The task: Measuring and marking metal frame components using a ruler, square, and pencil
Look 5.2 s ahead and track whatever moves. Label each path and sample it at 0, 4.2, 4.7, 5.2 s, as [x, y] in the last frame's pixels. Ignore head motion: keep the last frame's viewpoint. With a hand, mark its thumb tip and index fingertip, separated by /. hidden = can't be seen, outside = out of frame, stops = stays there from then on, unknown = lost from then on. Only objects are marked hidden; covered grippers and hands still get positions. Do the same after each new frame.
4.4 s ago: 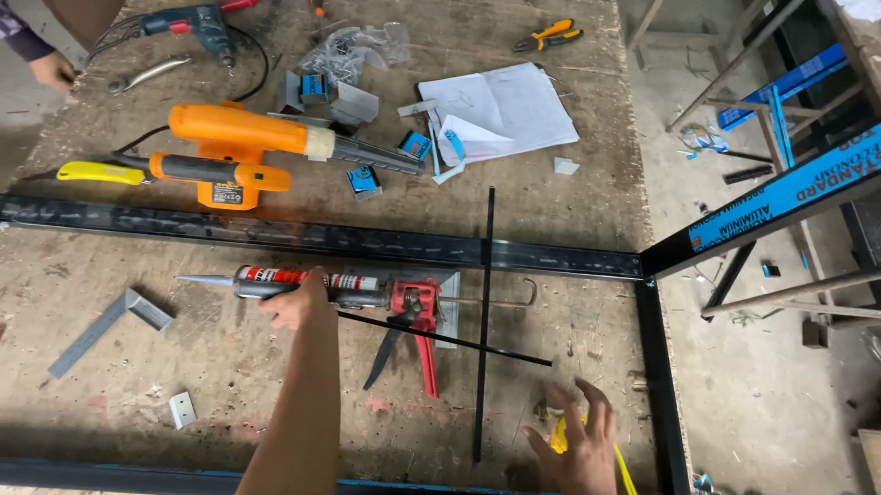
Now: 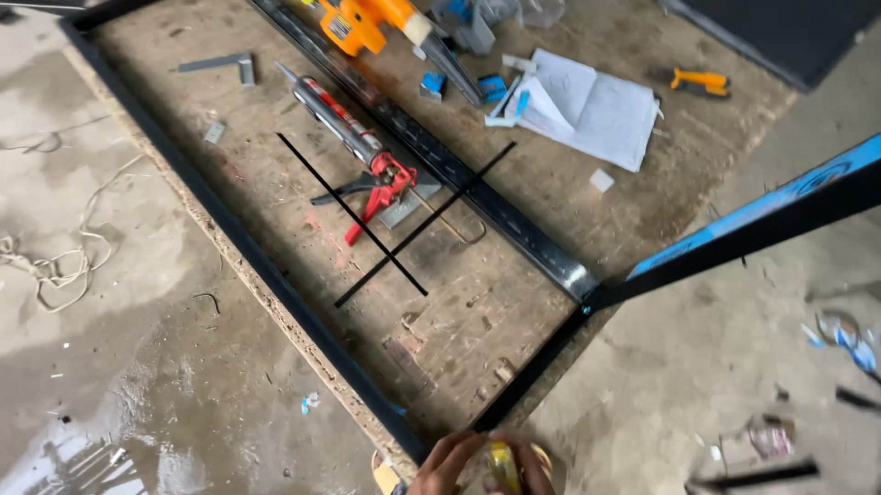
yellow tape measure: [502, 467] [417, 470] [468, 415] [460, 427]
left hand: [502, 478]/[495, 433] [436, 452]/[435, 451] [566, 309]/[564, 300] [572, 313]/[576, 300]

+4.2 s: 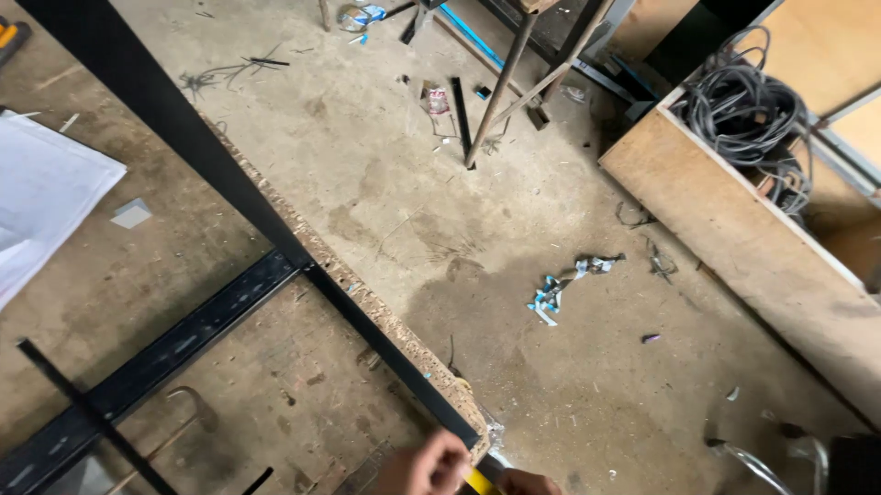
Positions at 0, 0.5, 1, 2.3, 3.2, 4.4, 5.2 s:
yellow tape measure: [479, 481] [425, 394] [434, 402] outside [447, 459] [360, 395] [360, 395]
red caulking gun with sealant tube: [145, 443] [145, 443] [145, 443] [145, 443] [145, 443] outside outside
steel try square with silver handle: [91, 477] [91, 477] [91, 477] [91, 477] [91, 477] [91, 477] outside
left hand: [463, 458]/[461, 456] [318, 286]/[307, 284] [323, 279]/[309, 272] [317, 286]/[309, 277] [375, 433]/[365, 414] outside outside

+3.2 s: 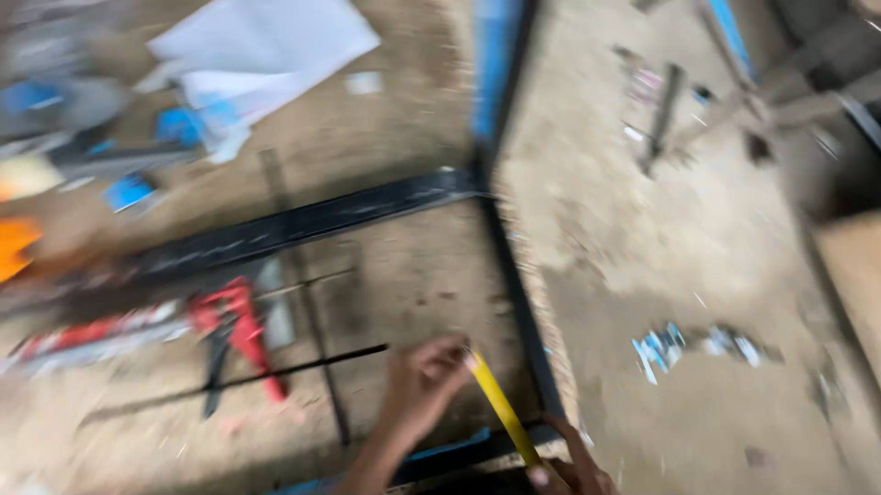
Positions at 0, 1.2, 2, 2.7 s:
yellow tape measure: [509, 419] [457, 317] stops
red caulking gun with sealant tube: [172, 323] [159, 328] [178, 350] [171, 347]
steel try square with silver handle: [273, 305] [273, 305] [237, 289] [221, 280]
left hand: [467, 356]/[464, 337] [232, 369]/[227, 358] [234, 408]/[221, 387] [220, 399]/[217, 395]

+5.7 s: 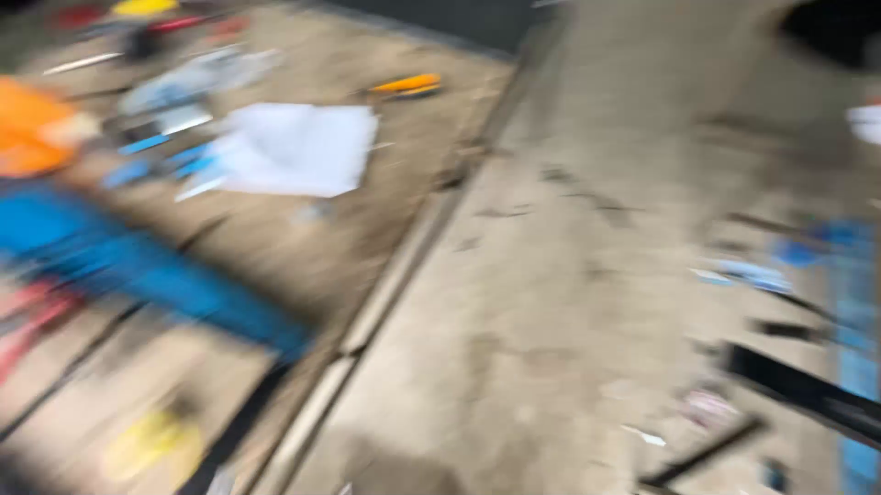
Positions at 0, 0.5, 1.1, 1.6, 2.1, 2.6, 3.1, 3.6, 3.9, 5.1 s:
right hand: [623, 382]/[619, 379] outside outside outside outside outside outside outside outside outside

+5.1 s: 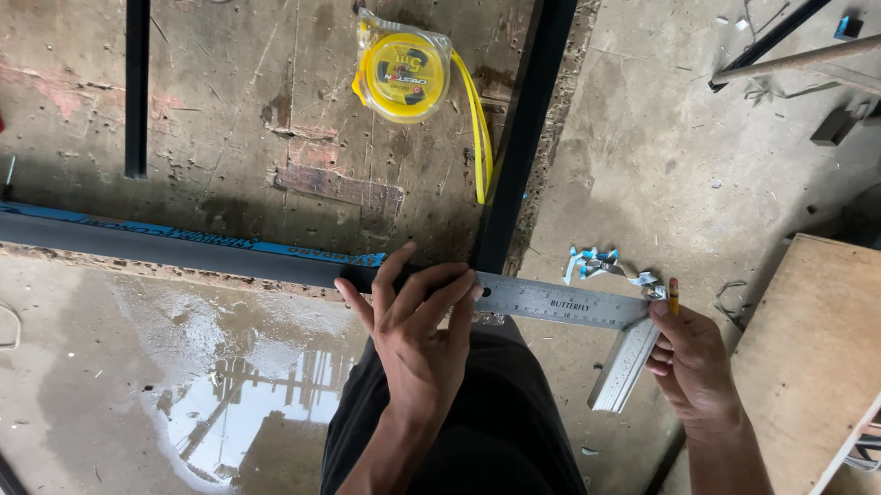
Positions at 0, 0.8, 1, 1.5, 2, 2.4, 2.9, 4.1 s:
steel try square with silver handle: [578, 305] [579, 305] [578, 304] [579, 303] [582, 299] [542, 293] [524, 292] [495, 286]
yellow pencil: [673, 296] [675, 296] [676, 295] [683, 290] [778, 326] [590, 320] [577, 316] [548, 301]
left hand: [469, 288]/[476, 288] [473, 303]/[492, 291] [477, 293]/[489, 293] [478, 291]/[488, 292] [481, 292]/[491, 290] [484, 291]/[492, 290] [487, 290]/[493, 288] [484, 283]/[485, 286]
right hand: [655, 308]/[653, 327] [655, 307]/[651, 323] [655, 307]/[648, 320] [670, 299]/[639, 292] [850, 351]/[763, 316] [535, 318]/[555, 282] [538, 310]/[543, 279] [534, 274]/[524, 281]

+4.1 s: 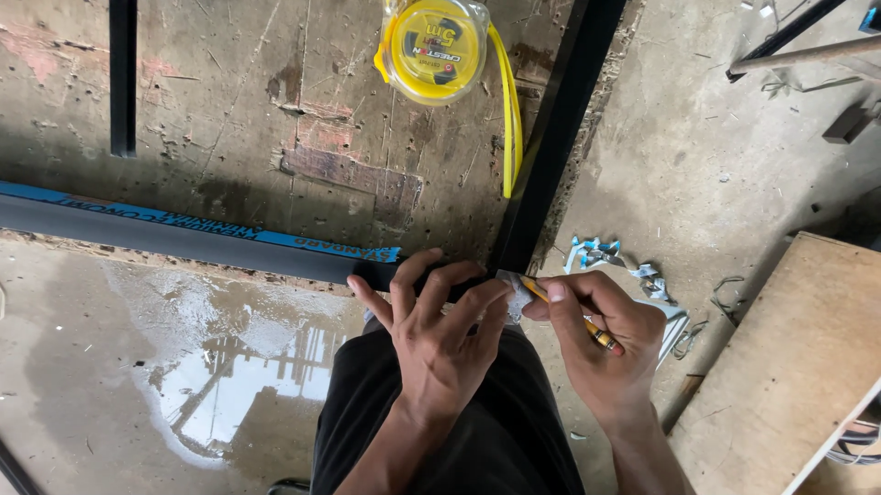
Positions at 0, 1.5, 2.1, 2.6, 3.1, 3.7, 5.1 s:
steel try square with silver handle: [515, 294] [516, 293] [515, 293] [515, 293] [516, 292] [514, 292] [535, 295]
yellow pencil: [571, 313] [579, 314] [573, 311] [572, 310] [574, 309] [566, 303] [602, 291]
right hand: [558, 284]/[545, 291] [566, 281]/[550, 283] [558, 279]/[542, 299] [556, 278]/[542, 290] [556, 273]/[541, 288] [548, 270]/[537, 289] [590, 264]/[572, 254]

